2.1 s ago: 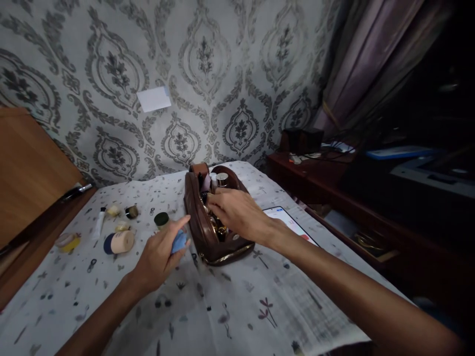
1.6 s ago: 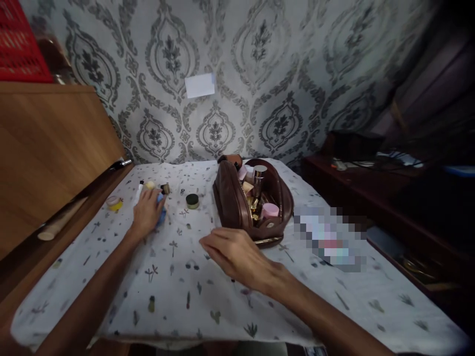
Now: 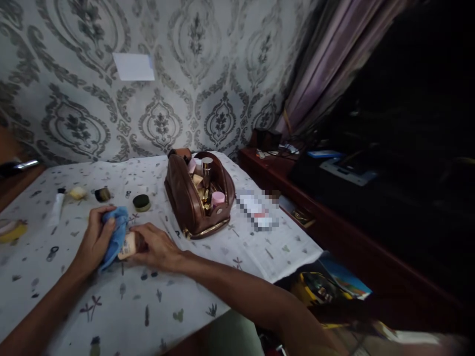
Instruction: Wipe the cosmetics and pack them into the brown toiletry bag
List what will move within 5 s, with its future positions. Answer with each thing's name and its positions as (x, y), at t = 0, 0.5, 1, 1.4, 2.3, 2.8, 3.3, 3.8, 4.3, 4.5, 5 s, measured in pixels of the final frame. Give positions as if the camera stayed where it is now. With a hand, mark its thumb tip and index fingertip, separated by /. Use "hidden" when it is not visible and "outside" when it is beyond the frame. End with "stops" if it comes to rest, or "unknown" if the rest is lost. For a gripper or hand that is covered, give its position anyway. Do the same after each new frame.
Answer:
blue cleaning cloth: (115, 235) (130, 233) (127, 234) (118, 232) (122, 244) (118, 236) (120, 240) (127, 244) (129, 229) (154, 193) (193, 165)
peach jar with navy lid: (128, 245) (138, 240) (128, 245) (128, 237) (136, 240) (133, 246) (134, 254) (140, 232) (149, 223) (176, 210) (235, 181)
left hand: (112, 218)/(117, 210) (134, 232)/(142, 221) (128, 218)/(127, 231) (114, 216)/(127, 214) (131, 224)/(135, 226) (123, 231)/(133, 229) (121, 229)/(132, 228) (125, 223)/(134, 213) (134, 201)/(141, 206) (161, 179)/(163, 182) (191, 161)/(200, 161)
right hand: (124, 264)/(125, 231) (130, 246)/(138, 231) (131, 257)/(135, 234) (129, 247)/(137, 228) (131, 262)/(136, 228) (133, 229)/(134, 247) (129, 278)/(127, 250) (124, 256)/(139, 218) (133, 249)/(145, 202) (161, 233)/(171, 194) (216, 201)/(218, 172)

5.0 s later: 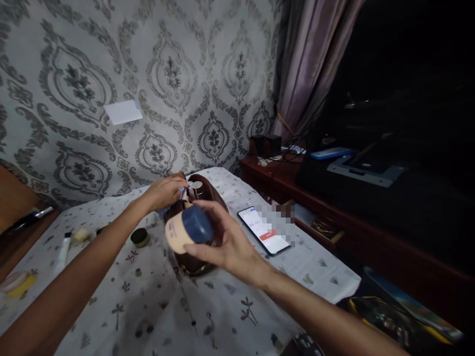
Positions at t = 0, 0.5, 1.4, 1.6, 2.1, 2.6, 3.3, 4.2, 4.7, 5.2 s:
blue cleaning cloth: (183, 193) (164, 207) (164, 206) (165, 205) (115, 234) (123, 250) (70, 266) (97, 278) (122, 275) (107, 278)
peach jar with navy lid: (189, 229) (194, 167) hidden hidden hidden hidden hidden (184, 194) hidden hidden
white tube with black cap: (63, 252) (63, 252) (63, 252) (63, 252) (63, 252) (63, 252) (65, 246) (118, 248) (144, 264) (137, 269)
left hand: (178, 190)/(190, 187) (170, 193)/(179, 193) (168, 194)/(178, 193) (167, 193)/(178, 188) (121, 216)/(125, 214) (116, 247)/(126, 234) (71, 260)/(63, 264) (106, 265)/(105, 254) (123, 279)/(133, 265) (114, 269)/(115, 257)
right hand: (184, 247)/(193, 206) (187, 177)/(195, 157) (183, 194)/(178, 189) (178, 181)/(179, 183) (158, 221)/(150, 225) (131, 277)/(122, 281) (136, 287)/(126, 291) (132, 274)/(139, 255) (145, 273)/(149, 267) (142, 277)/(147, 272)

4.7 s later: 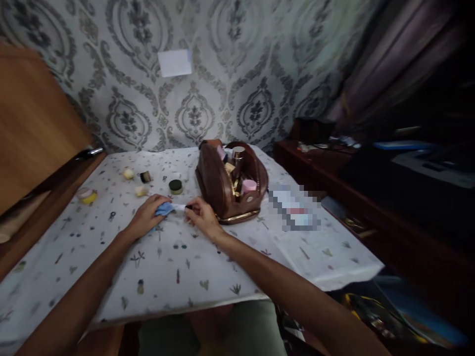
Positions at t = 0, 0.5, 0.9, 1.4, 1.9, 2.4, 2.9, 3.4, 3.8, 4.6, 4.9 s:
blue cleaning cloth: (164, 209) (156, 206) (179, 210) (161, 215) (159, 212) (175, 209) (158, 213) (156, 211) (175, 210) (151, 208) (144, 204)
white tube with black cap: (179, 207) (175, 208) (186, 213) (176, 209) (174, 208) (182, 210) (173, 210) (173, 212) (180, 213) (166, 216) (167, 202)
left hand: (166, 212)/(171, 205) (162, 201)/(161, 193) (179, 213)/(181, 212) (165, 205)/(165, 208) (159, 201)/(161, 199) (173, 213)/(179, 208) (161, 206)/(162, 207) (159, 206)/(164, 199) (174, 213)/(181, 209) (150, 189)/(151, 206) (131, 184)/(142, 194)
right hand: (184, 210)/(187, 208) (183, 212)/(185, 211) (183, 217)/(185, 215) (184, 211)/(187, 212) (180, 210)/(184, 209) (182, 211)/(185, 212) (183, 212)/(186, 211) (182, 213)/(186, 210) (181, 217)/(183, 216) (178, 219)/(180, 216) (180, 209)/(187, 209)

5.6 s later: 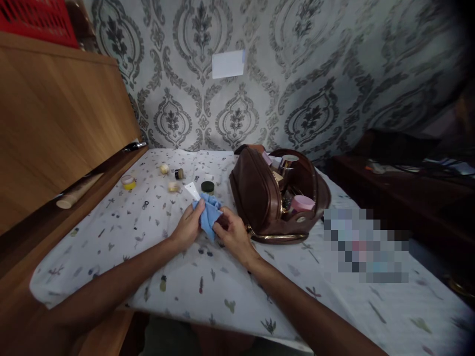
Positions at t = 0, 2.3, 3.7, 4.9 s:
blue cleaning cloth: (210, 216) (194, 224) (269, 222) (265, 218)
white tube with black cap: (194, 193) (225, 208) (393, 203) (311, 169)
left hand: (204, 198)/(211, 204) (206, 209)/(199, 215) (258, 205)/(284, 194) (251, 206)/(277, 194)
right hand: (210, 222)/(215, 222) (219, 216)/(217, 210) (370, 229)/(368, 220) (326, 169)/(324, 166)

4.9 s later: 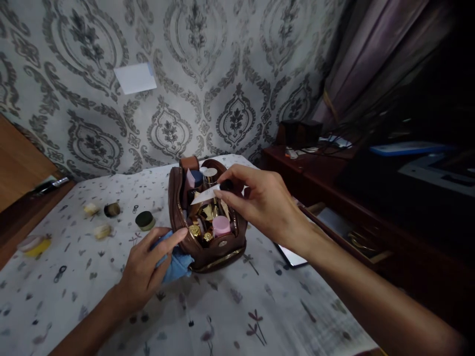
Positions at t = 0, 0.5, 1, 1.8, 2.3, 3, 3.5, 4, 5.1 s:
blue cleaning cloth: (176, 263) (177, 262) (177, 261) (176, 263) (172, 269) (171, 276) stops
white tube with black cap: (207, 195) (190, 195) (189, 197) hidden hidden hidden hidden hidden hidden
right hand: (219, 192)/(217, 189) (194, 187)/(187, 183) (190, 193)/(184, 188) (191, 195)/(186, 191) (201, 195)/(195, 195) (185, 186)/(182, 183) (187, 194)/(188, 191) (188, 195)/(184, 193) (184, 208)/(185, 214)

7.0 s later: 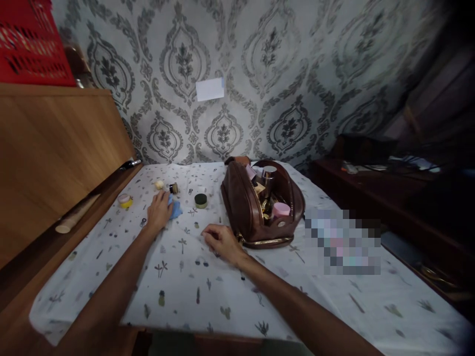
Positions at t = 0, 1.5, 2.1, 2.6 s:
blue cleaning cloth: (174, 208) (187, 208) (207, 212) (200, 227)
small green jar with dark lid: (200, 201) (200, 201) (205, 198) (211, 226)
left hand: (172, 202)/(171, 193) (184, 198)/(189, 192) (211, 200)/(208, 202) (205, 210)/(204, 213)
right hand: (204, 235)/(204, 241) (206, 234)/(205, 240) (209, 232)/(205, 229) (202, 237)/(206, 216)

